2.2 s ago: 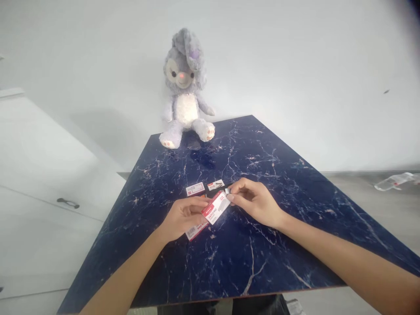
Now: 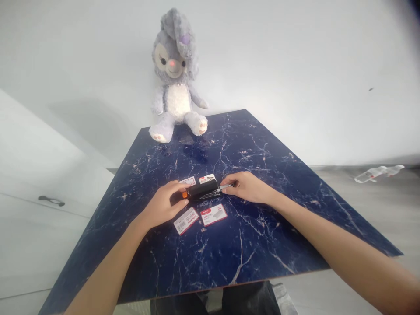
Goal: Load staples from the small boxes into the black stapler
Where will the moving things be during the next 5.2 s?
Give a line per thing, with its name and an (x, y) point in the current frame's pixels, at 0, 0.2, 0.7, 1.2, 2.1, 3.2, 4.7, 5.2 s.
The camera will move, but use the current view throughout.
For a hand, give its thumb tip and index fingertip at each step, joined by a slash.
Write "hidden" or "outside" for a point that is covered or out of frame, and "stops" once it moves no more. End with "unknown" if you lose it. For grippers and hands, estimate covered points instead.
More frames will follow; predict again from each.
right hand: (225, 190)/(223, 189) (225, 190)/(222, 189) (224, 190)/(222, 190) (224, 188)/(223, 189) (230, 179)/(227, 179) (222, 189)/(220, 189) (223, 185)/(219, 164) (213, 204)/(213, 167)

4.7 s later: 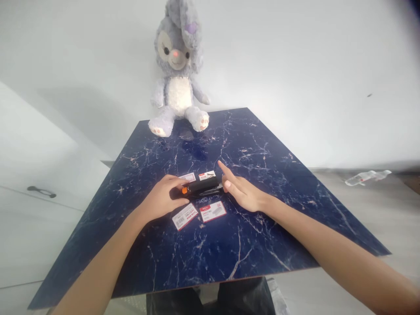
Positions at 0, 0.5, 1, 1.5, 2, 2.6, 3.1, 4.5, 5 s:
black stapler with orange button: (200, 187) (200, 189) (205, 181) (205, 179) (205, 179) (205, 179) hidden (206, 182) (205, 178)
red and white staple box: (213, 211) (213, 211) (213, 211) (213, 211) (216, 219) (213, 209) (197, 191) hidden hidden
red and white staple box: (185, 216) (185, 216) (185, 216) (185, 216) (185, 216) (185, 216) (185, 216) (197, 191) (196, 189)
red and white staple box: (188, 177) (188, 177) (187, 174) (196, 181) (198, 191) (197, 193) hidden hidden hidden
small white box with black picture: (207, 175) (207, 175) (207, 175) (207, 175) (207, 175) (207, 175) (207, 175) (207, 175) (189, 162)
left hand: (186, 199)/(189, 183) (186, 198)/(190, 182) (189, 190)/(193, 181) (193, 195)/(199, 180) (198, 203)/(199, 178) (182, 185)/(185, 178) (167, 186)/(181, 181) (196, 202)/(197, 173) (188, 166)/(188, 156)
right hand: (225, 182)/(221, 161) (214, 200)/(215, 164) (215, 194)/(212, 172) (217, 220)/(219, 208) (225, 243)/(204, 203) (216, 229)/(208, 198) (195, 208)/(193, 187) (213, 172)/(211, 173) (211, 171)/(213, 178)

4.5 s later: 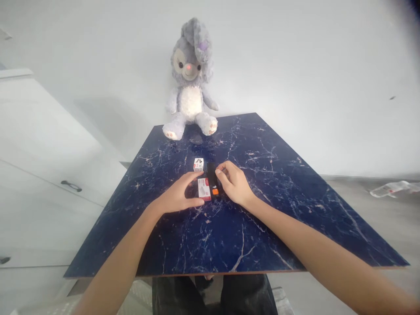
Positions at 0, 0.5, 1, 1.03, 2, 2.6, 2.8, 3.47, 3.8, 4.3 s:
black stapler with orange button: (213, 180) (212, 177) (213, 179) (213, 179) (276, 146) (285, 146) stops
red and white staple box: (204, 188) (204, 187) (205, 188) (204, 189) (271, 152) (275, 154) stops
small white box with black picture: (198, 164) (198, 163) (201, 172) (201, 172) (264, 143) (267, 145) stops
left hand: (203, 198)/(205, 171) (197, 166)/(197, 157) (196, 174)/(198, 163) (197, 178)/(198, 163) (272, 164)/(266, 137) (203, 148)/(202, 149) (200, 153)/(198, 160) (200, 156)/(198, 163) (202, 155)/(200, 159) (201, 153)/(203, 154)
right hand: (219, 171)/(218, 173) (218, 170)/(219, 178) (220, 170)/(221, 179) (219, 170)/(221, 178) (281, 143)/(277, 145) (235, 147)/(234, 145) (206, 153)/(207, 156) (205, 156)/(206, 155) (205, 156)/(206, 157) (205, 155)/(204, 152)

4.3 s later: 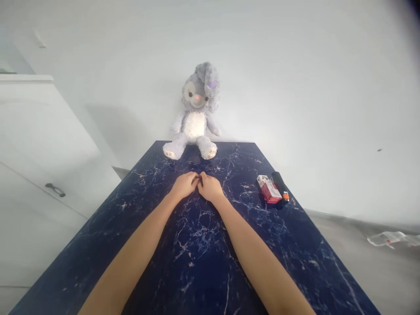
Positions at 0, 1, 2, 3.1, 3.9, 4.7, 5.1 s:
black stapler with orange button: (280, 187) (280, 187) (280, 187) (280, 187) (195, 187) (158, 189) (157, 191)
red and white staple box: (271, 192) (271, 192) (271, 192) (271, 192) (187, 194) (150, 191) (146, 189)
small white box with black picture: (262, 180) (262, 180) (262, 180) (262, 180) (189, 182) (157, 179) (157, 180)
left hand: (196, 179)/(197, 179) (197, 180)/(197, 181) (196, 190)/(197, 191) (152, 197)/(157, 194) (156, 196)/(161, 190) (155, 204)/(154, 185) (145, 200)/(146, 181)
right hand: (200, 182)/(199, 179) (200, 183)/(199, 181) (200, 190)/(200, 190) (282, 184)/(294, 179) (190, 189)/(199, 184) (167, 188)/(167, 168) (166, 191)/(164, 179)

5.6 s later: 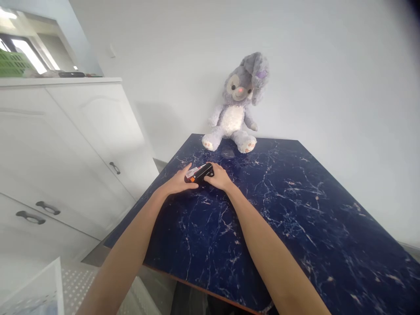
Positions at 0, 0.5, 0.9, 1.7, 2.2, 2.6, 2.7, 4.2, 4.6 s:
red and white staple box: (192, 173) (188, 172) (189, 171) (192, 165) (189, 171) (188, 170) (188, 170) (186, 161) (192, 162)
left hand: (195, 184)/(191, 163) (190, 186)/(190, 163) (187, 173)/(189, 172) (190, 165)/(190, 159) (185, 169)/(185, 168) (184, 177)/(185, 163) (184, 178)/(184, 164) (182, 164)/(182, 160) (187, 163)/(188, 160)
right hand: (205, 177)/(206, 163) (207, 179)/(202, 165) (211, 176)/(203, 169) (200, 162)/(197, 155) (215, 173)/(209, 171) (215, 177)/(207, 174) (216, 175)/(209, 171) (221, 178)/(212, 176) (224, 164)/(221, 162)

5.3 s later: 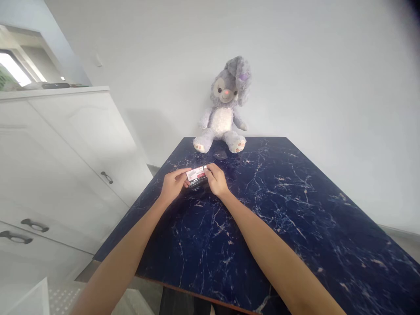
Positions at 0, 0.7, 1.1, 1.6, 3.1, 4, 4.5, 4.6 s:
red and white staple box: (196, 174) (191, 173) (195, 175) (192, 168) (189, 169) (188, 164) (176, 177) (177, 177)
left hand: (187, 175)/(190, 170) (182, 172)/(186, 169) (185, 173)/(190, 170) (181, 171)/(184, 167) (181, 169)/(183, 165) (186, 170)/(185, 163) (170, 173)/(170, 177) (174, 174)/(173, 179)
right hand: (206, 169)/(203, 172) (209, 168)/(205, 172) (207, 168)/(205, 174) (220, 164)/(218, 158) (203, 161)/(201, 160) (197, 160)/(193, 158) (219, 166)/(216, 163) (217, 169)/(215, 166)

